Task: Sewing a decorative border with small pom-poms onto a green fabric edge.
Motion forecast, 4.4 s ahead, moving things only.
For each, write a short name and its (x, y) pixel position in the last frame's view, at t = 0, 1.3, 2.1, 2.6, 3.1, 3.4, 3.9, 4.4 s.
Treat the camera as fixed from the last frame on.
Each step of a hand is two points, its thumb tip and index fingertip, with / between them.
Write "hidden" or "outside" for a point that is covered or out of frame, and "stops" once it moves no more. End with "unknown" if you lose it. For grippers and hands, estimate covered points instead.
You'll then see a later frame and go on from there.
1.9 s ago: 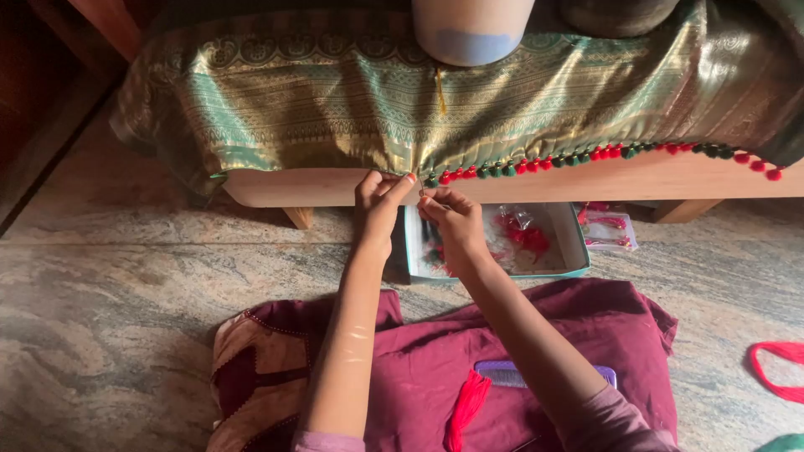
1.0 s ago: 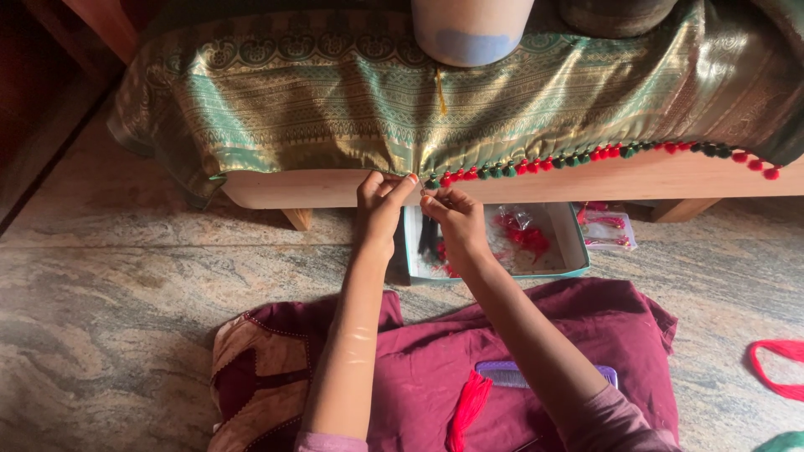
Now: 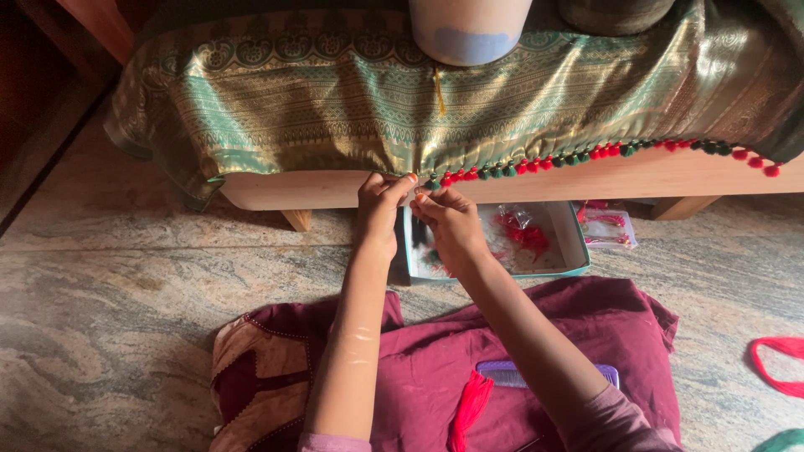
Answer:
dark green thread bundle: (421, 230) (427, 235) (423, 215) (428, 232) (424, 233) (423, 227) (420, 216) (417, 208)
left hand: (411, 178)/(404, 181) (412, 176)/(404, 181) (409, 173)/(415, 175) (411, 166)/(419, 184) (408, 163)/(421, 182) (425, 182)/(425, 163) (415, 177)/(428, 177) (416, 165)/(429, 164)
right hand: (422, 199)/(424, 197) (423, 198)/(421, 196) (435, 171)/(426, 165) (418, 194)/(416, 193) (415, 195)/(417, 193) (430, 185)/(432, 177) (423, 153)/(419, 154) (425, 131)/(427, 130)

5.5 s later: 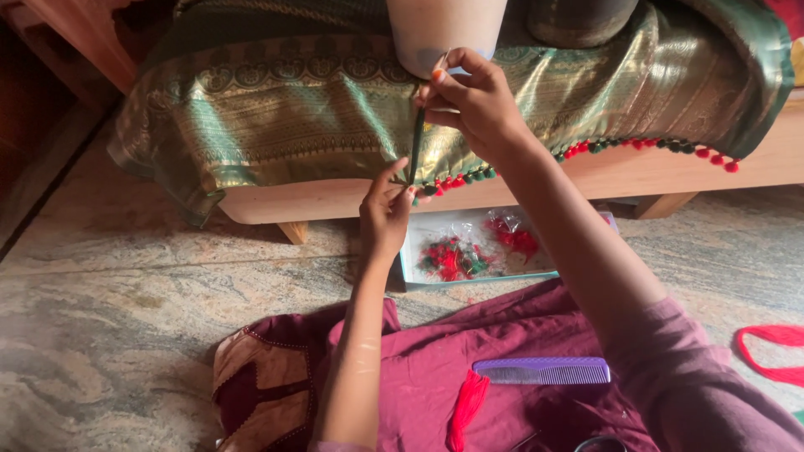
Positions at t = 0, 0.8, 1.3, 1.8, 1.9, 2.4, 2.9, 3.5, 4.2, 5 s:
dark green thread bundle: (417, 141) (409, 213) (409, 227) (414, 231) (416, 223) (416, 225) (414, 226) (409, 218) (411, 226) (409, 231)
purple comb: (541, 370) (541, 370) (541, 370) (541, 370) (541, 370) (517, 285) (489, 185) (490, 216) (503, 238) (532, 402)
left hand: (408, 189)/(405, 161) (406, 203)/(393, 207) (407, 208)/(403, 200) (413, 192)/(419, 194) (412, 191)/(418, 192) (414, 188)/(420, 193) (405, 184)/(413, 190) (401, 183)/(406, 188) (404, 189)/(412, 194) (408, 213)/(418, 209)
right hand: (437, 70)/(438, 76) (404, 275)/(407, 262) (408, 201)/(402, 206) (416, 207)/(405, 211) (420, 215)/(419, 215) (535, 361)/(510, 336) (463, 186)/(448, 178) (467, 212)/(459, 207) (461, 227)/(447, 226) (408, 193)/(398, 201)

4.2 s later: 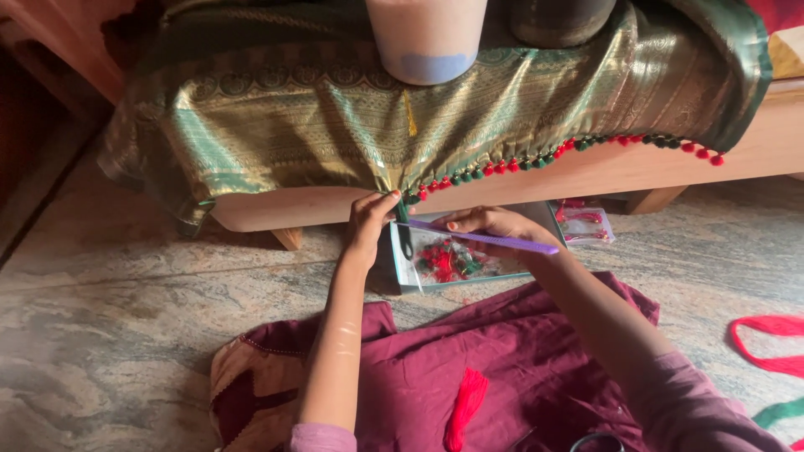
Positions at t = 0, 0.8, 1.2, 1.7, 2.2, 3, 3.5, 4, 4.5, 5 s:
dark green thread bundle: (403, 230) (402, 235) (403, 208) (405, 237) (398, 230) (397, 228) (397, 231) (397, 232) (398, 232) (391, 230)
purple comb: (485, 239) (520, 408) stops
left hand: (396, 194)/(404, 198) (400, 218)/(410, 213) (393, 205)/(398, 213) (400, 208)/(406, 205) (399, 204)/(402, 200) (396, 207)/(401, 205) (395, 208)/(400, 205) (396, 210)/(400, 206) (396, 210)/(400, 206) (391, 208)/(393, 207)
right hand: (453, 229)/(439, 229) (400, 198)/(391, 206) (402, 213)/(395, 220) (402, 218)/(394, 225) (421, 235)/(418, 221) (422, 128)/(416, 129) (418, 122)/(416, 129) (420, 122)/(418, 126) (433, 113)/(429, 116) (494, 253)/(488, 258)

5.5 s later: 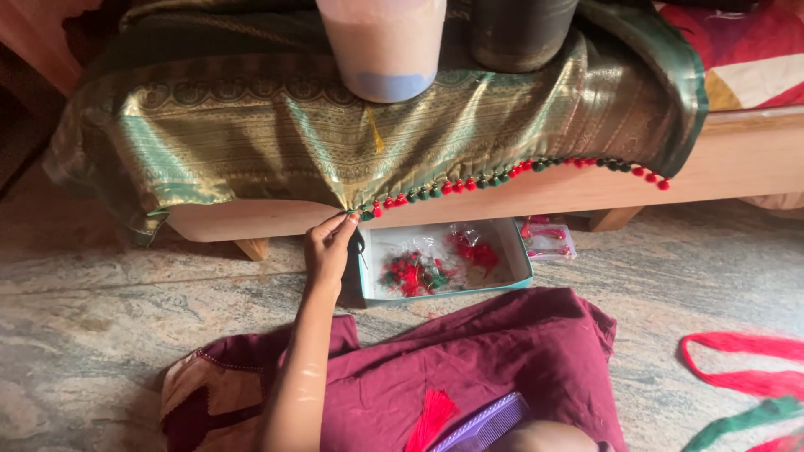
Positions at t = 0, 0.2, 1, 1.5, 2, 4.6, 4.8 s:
dark green thread bundle: (357, 240) (361, 243) (359, 240) (363, 243) (370, 244) (371, 241) (378, 231)
green and gold fabric with pom-pom trim: (379, 134) (382, 135) (380, 133) (383, 136) (390, 135) (396, 132) (400, 129)
left hand: (355, 218)/(358, 214) (358, 219)/(362, 215) (355, 217)/(359, 212) (362, 220)/(366, 218) (366, 222)/(366, 216) (371, 217)/(377, 218) (376, 214)/(383, 215)
right hand: (517, 317)/(525, 331) (519, 354)/(530, 360) (590, 404)/(567, 404) outside (372, 209)/(368, 210) unknown

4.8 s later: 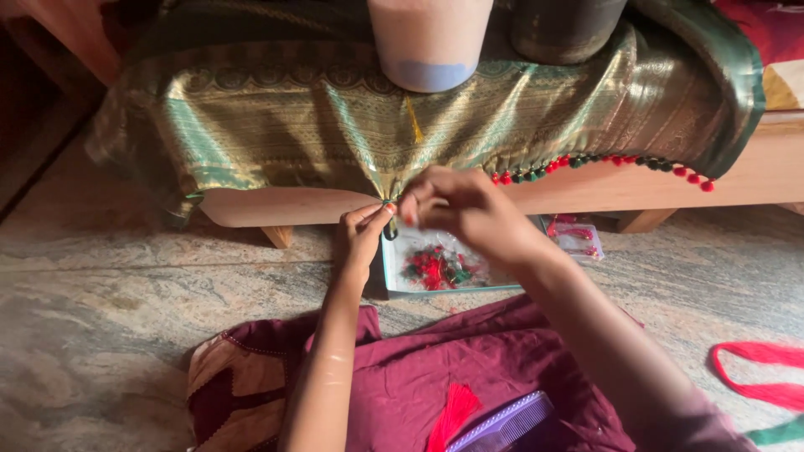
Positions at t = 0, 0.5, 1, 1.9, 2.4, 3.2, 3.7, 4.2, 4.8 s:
right hand: (419, 233)/(416, 232) (408, 202)/(402, 203) (410, 191)/(405, 196) (398, 192)/(392, 190) (416, 204)/(413, 202) (401, 209)/(392, 206) (389, 213)/(390, 207) (373, 180)/(374, 187) (395, 206)/(387, 201)

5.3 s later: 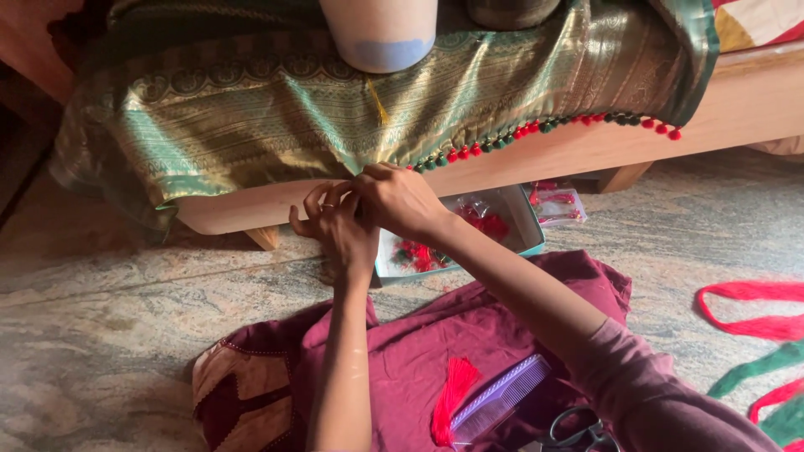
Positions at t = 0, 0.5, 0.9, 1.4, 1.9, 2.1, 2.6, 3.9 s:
dark green thread bundle: (367, 215) (367, 215) (379, 215) (383, 208) (378, 208) stops
left hand: (373, 195)/(364, 194) (367, 196)/(368, 197) (369, 191)/(368, 196) (366, 190)/(365, 183) (365, 186)/(367, 182) (362, 185)/(358, 182) (361, 184)/(363, 184) (359, 180)/(356, 177)
right hand: (366, 200)/(355, 187) (382, 182)/(381, 184) (378, 186)/(374, 188) (379, 179)/(375, 183) (377, 184)/(378, 184) (376, 185)/(376, 179) (367, 196)/(371, 176) (370, 181)/(370, 169)

